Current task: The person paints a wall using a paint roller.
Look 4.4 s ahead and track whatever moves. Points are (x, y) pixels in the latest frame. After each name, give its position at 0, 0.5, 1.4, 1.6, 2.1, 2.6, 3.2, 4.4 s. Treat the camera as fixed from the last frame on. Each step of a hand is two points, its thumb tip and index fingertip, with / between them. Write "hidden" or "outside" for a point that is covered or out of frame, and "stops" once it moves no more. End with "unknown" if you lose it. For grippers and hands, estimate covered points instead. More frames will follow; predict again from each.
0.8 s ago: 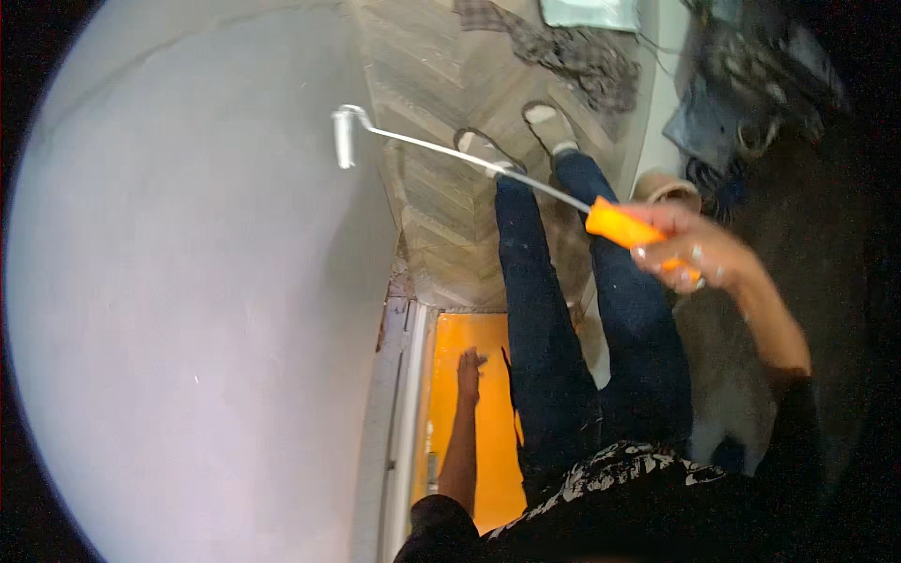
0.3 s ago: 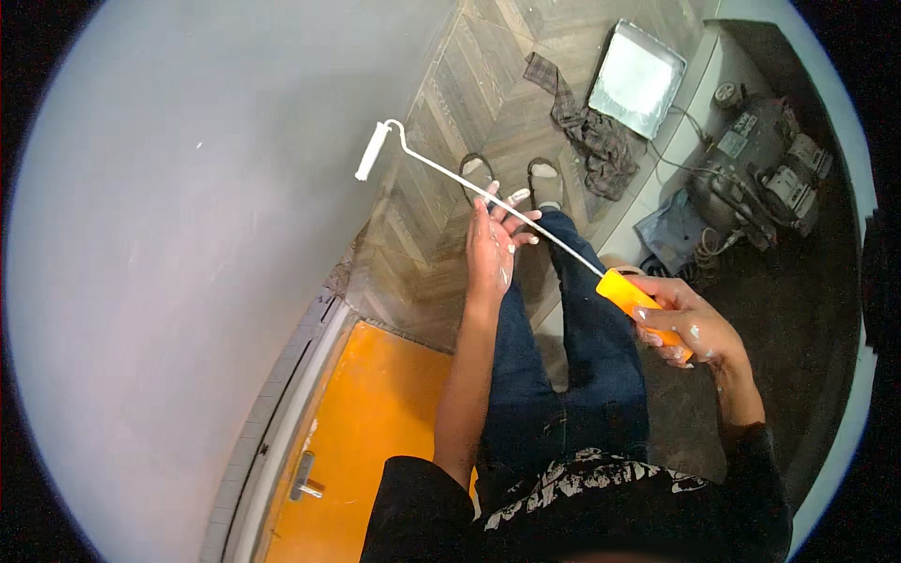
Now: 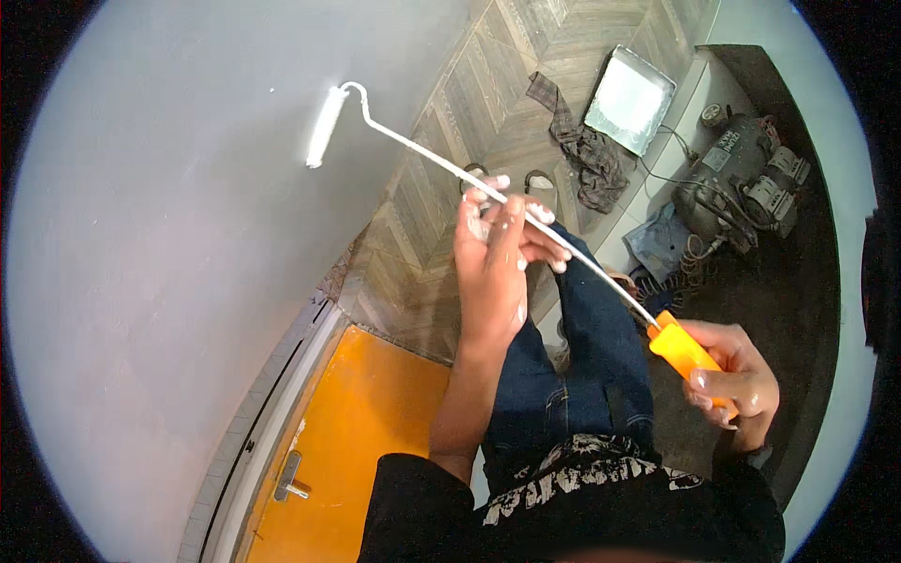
paint roller with orange handle: (515, 210) (515, 217) hidden (408, 336) (471, 341) (601, 455) (462, 182) (383, 482)
left hand: (503, 195)/(501, 177) (529, 221)/(513, 195) (264, 398)/(340, 363) (366, 160)/(392, 156) (403, 136)/(427, 136) (423, 308)/(450, 245) (447, 135)/(455, 137) (342, 303)/(358, 294)
right hand: (688, 371)/(658, 328) (731, 397)/(697, 353) unknown

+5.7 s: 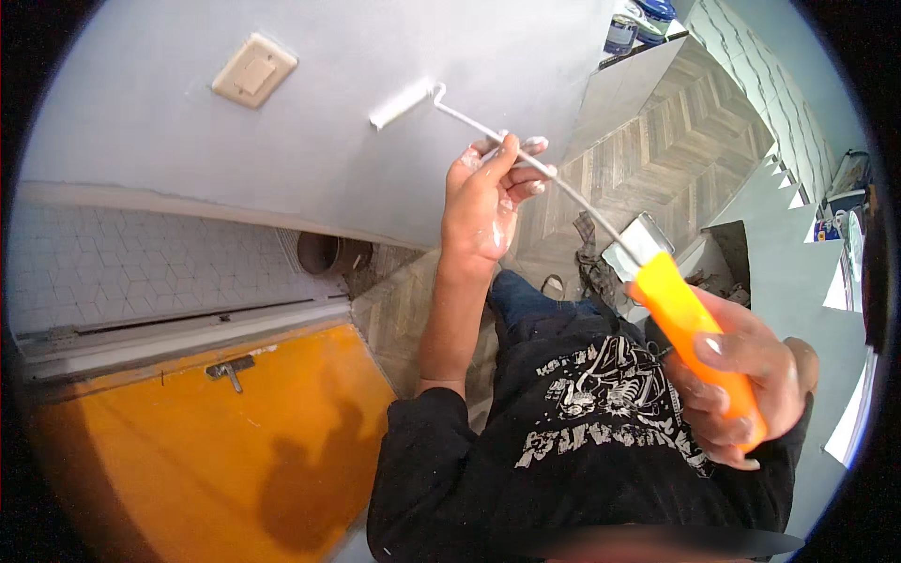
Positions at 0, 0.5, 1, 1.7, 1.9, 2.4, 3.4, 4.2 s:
paint roller with orange handle: (556, 179) (500, 220) (608, 245) (454, 29) (431, 27) outside (487, 120) (500, 138)
left hand: (501, 143)/(506, 146) (478, 219)/(488, 225) (442, 264)/(436, 271) (584, 186)/(588, 164) (542, 155)/(554, 152) (507, 116)/(517, 141) (542, 206)/(548, 215) (558, 202)/(562, 212)
right hand: (694, 334)/(644, 304) (531, 232)/(528, 241) (610, 259)/(604, 266) (580, 226)/(574, 231) (559, 205)/(554, 211) (530, 180)/(522, 187) (558, 244)/(555, 253) (574, 236)/(569, 239)

